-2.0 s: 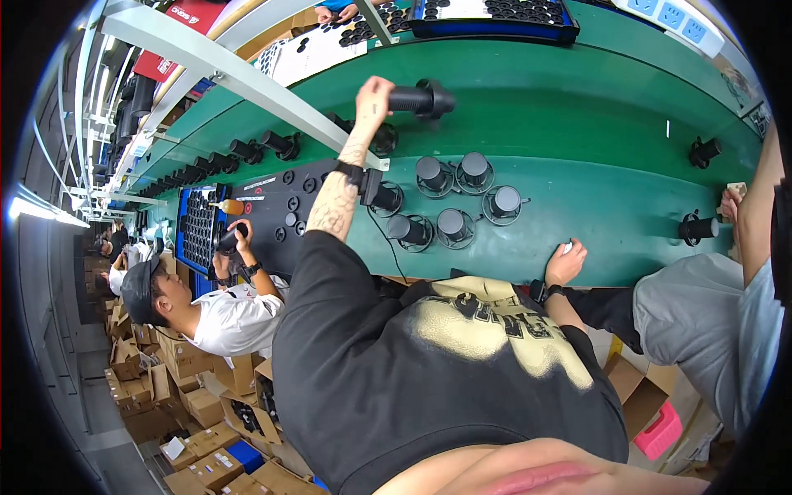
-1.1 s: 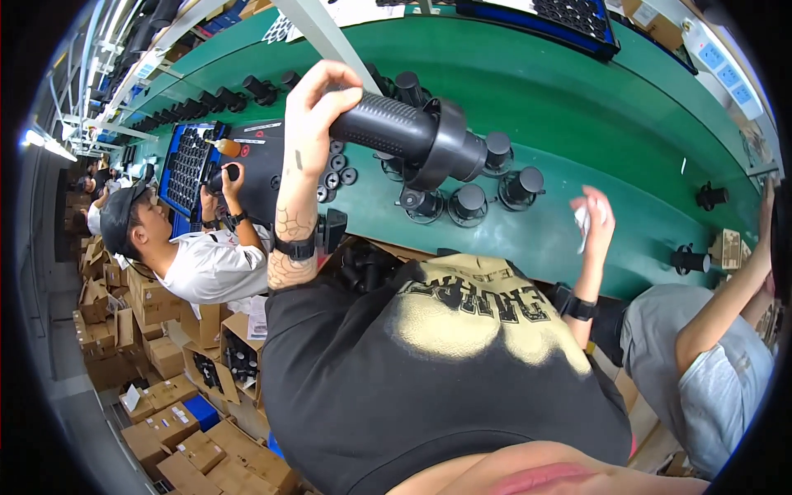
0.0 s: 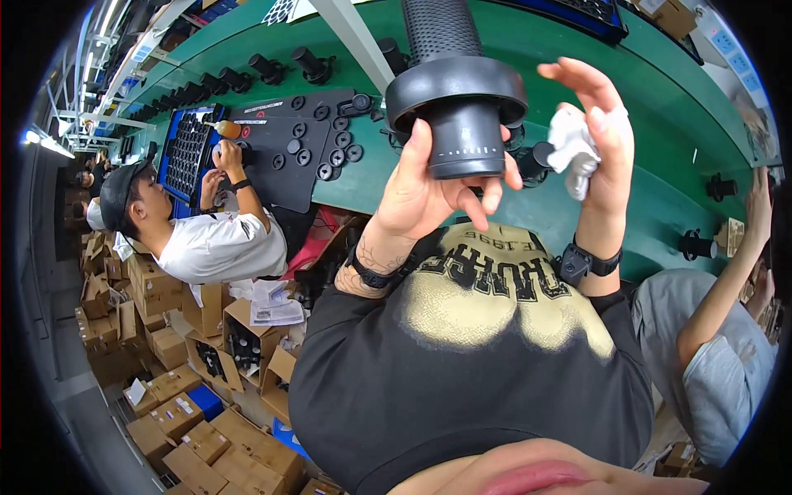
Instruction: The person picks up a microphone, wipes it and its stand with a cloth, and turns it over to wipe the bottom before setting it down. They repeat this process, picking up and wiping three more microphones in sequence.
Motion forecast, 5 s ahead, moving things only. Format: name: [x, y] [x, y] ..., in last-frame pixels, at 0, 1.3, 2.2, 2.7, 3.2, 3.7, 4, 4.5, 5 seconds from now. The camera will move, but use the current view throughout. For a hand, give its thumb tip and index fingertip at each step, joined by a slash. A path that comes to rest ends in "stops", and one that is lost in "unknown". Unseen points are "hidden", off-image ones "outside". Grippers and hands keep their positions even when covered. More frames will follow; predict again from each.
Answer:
black microphone with ring mount: [454, 89] [491, 77] [502, 95] [506, 104] [481, 62] [511, 89] [517, 93] [555, 122] [579, 135]
white cloth: [573, 148] [591, 166] [590, 182] [593, 177] [635, 187] [584, 149] [599, 159] [664, 194] [684, 213]
left hand: [390, 112]/[501, 126] [434, 63]/[553, 86] [407, 63]/[579, 73] [410, 70]/[577, 80] [435, 83]/[569, 85] [464, 88]/[578, 92] [470, 93]/[583, 101] [484, 94]/[609, 123] [515, 94]/[636, 145]
right hand: [589, 110]/[557, 65] [619, 106]/[579, 84] [631, 119]/[588, 90] [628, 117]/[584, 93] [655, 187]/[664, 136] [554, 137]/[582, 97] [559, 146]/[585, 97] [648, 177]/[662, 98] [698, 203]/[704, 134]

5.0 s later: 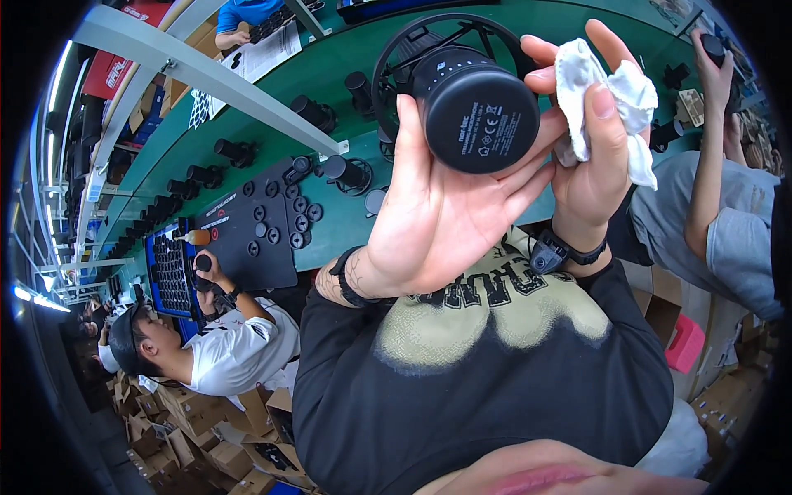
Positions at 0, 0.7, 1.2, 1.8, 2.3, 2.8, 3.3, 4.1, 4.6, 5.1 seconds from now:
black microphone with ring mount: [464, 101] [588, 55] [618, 38] [609, 33] [599, 24] [596, 24] [598, 26] [595, 27] [672, 48] [672, 48]
white cloth: [604, 109] [642, 145] [646, 149] [645, 145] [641, 132] [639, 130] [640, 129] [636, 126] [628, 132] [479, 66]
left hand: [391, 100]/[523, 78] [523, 42]/[603, 73] [638, 70]/[645, 92] [631, 61]/[642, 85] [617, 49]/[629, 70] [603, 45]/[633, 73] [600, 42]/[632, 70] [593, 35]/[633, 67] [606, 59]/[627, 95] [428, 200]/[440, 182]
right hand: [607, 91]/[584, 26] [639, 125]/[638, 95] [648, 126]/[648, 102] [647, 121]/[648, 98] [642, 112]/[641, 89] [639, 107]/[640, 83] [638, 107]/[639, 83] [632, 105]/[634, 80] [623, 115]/[628, 90] [477, 79]/[480, 46]

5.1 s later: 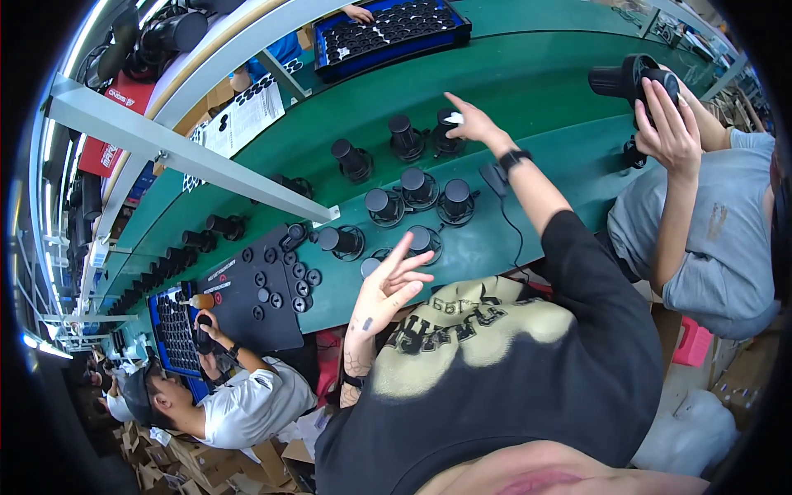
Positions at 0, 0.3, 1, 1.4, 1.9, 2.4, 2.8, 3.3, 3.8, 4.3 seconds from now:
black microphone with ring mount: [448, 131] [450, 114] [459, 215] [463, 225] [463, 235] [471, 204] [451, 218] [463, 212] [474, 208] [573, 178]
white cloth: [454, 119] [489, 85] [470, 121] [475, 116] [471, 110] [527, 87] [450, 106] [450, 113] [452, 109] [515, 104]
left hand: [415, 273]/[425, 252] [381, 286]/[378, 260] [418, 184]/[508, 186] [405, 202]/[511, 196] [404, 207]/[513, 204] [437, 239]/[518, 239] [389, 210]/[524, 234] [406, 213]/[537, 234] [413, 211]/[543, 228] [507, 156]/[578, 196]
right hand: [454, 133]/[453, 98] [471, 91]/[481, 82] [444, 132]/[433, 148] [437, 131]/[427, 146] [437, 122]/[425, 133] [462, 67]/[486, 84] [436, 131]/[447, 142] [436, 129]/[429, 147] [465, 139]/[429, 138] [510, 124]/[489, 119]

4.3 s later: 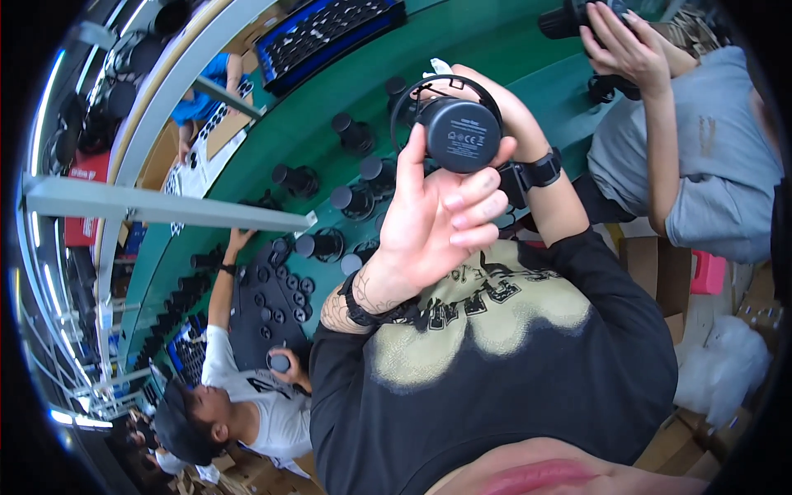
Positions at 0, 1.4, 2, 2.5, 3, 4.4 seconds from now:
black microphone with ring mount: [453, 126] hidden [486, 61] [484, 62] [467, 79] [550, 92]
white cloth: [439, 68] [568, 141] [566, 137] [564, 133] [574, 121] [550, 104]
right hand: [438, 90]/[419, 90] [566, 117]/[549, 96] [562, 115]/[546, 95] [560, 115]/[544, 95] [558, 124]/[542, 95] [532, 107]/[560, 100]

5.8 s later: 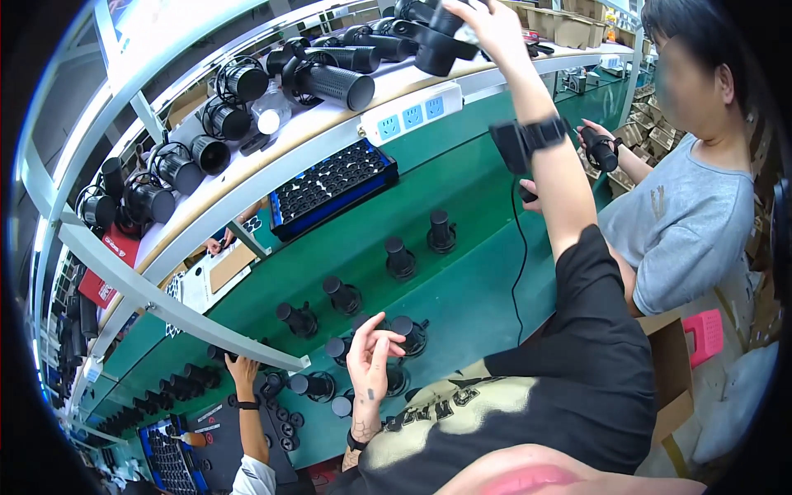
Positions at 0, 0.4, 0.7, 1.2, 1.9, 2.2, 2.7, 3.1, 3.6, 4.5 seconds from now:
black microphone with ring mount: [445, 35] [412, 34] [403, 43] hidden hidden hidden hidden hidden hidden hidden
black microphone with ring mount: [441, 230] [441, 230] [441, 230] [441, 230] [447, 267] [424, 303] [418, 324] [409, 308] [402, 315] [418, 305]
white cloth: hidden hidden hidden [468, 179] [487, 273] [467, 342] [461, 324] [456, 307] [448, 282] hidden
left hand: [385, 336]/[379, 312] [374, 336]/[371, 316] [374, 334]/[374, 317] [342, 363]/[343, 348] [414, 332]/[390, 299] [431, 326]/[397, 288] [425, 349]/[390, 313] [430, 355]/[392, 333] [431, 366]/[382, 353] [420, 353]/[421, 338]
right hand: [462, 6]/[470, 11] [408, 20]/[413, 5] [390, 24]/[400, 20] [464, 173]/[473, 153] [477, 235]/[459, 243] [436, 289]/[414, 299] [427, 291]/[405, 307] [438, 253]/[419, 264] [434, 249]/[414, 258] [449, 244]/[412, 248]

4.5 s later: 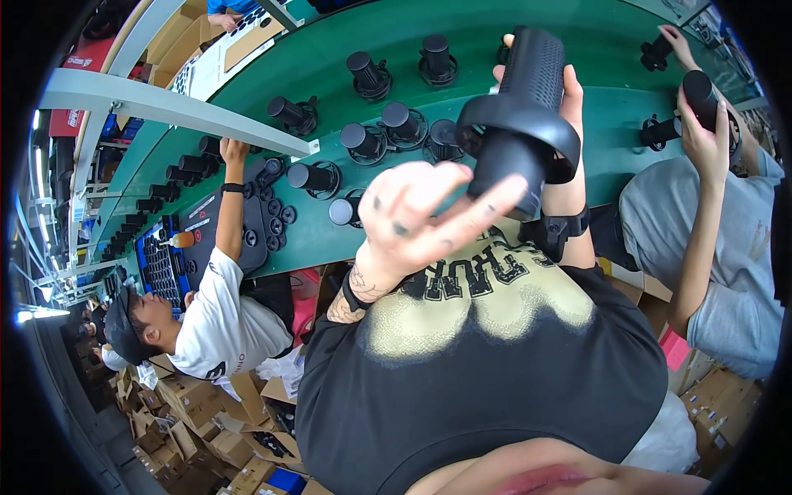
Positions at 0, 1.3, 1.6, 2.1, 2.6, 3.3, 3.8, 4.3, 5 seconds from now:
black microphone with ring mount: [522, 124] [611, 45] [590, 46] [598, 44] stops
black microphone with ring mount: [505, 52] [505, 52] [505, 52] [505, 52] [558, 46] [512, 113] [526, 126] [503, 142] [546, 116]
white cloth: hidden [599, 54] [587, 59] [554, 78] [574, 90] [531, 188] hidden hidden [598, 132]
left hand: [476, 188]/[499, 174] [413, 188]/[429, 169] [412, 180]/[428, 160] [411, 173]/[423, 153] [414, 170]/[419, 155] [464, 154]/[533, 198] [472, 172]/[524, 198] [469, 181]/[535, 226] [462, 153]/[495, 167]
right hand: [564, 65]/[508, 45] [592, 49]/[616, 42] [584, 54]/[601, 49] [542, 55]/[549, 33] [582, 32]/[582, 33] [547, 65]/[490, 65] [575, 57]/[529, 44] [518, 71]/[496, 70] [583, 108]/[593, 44]

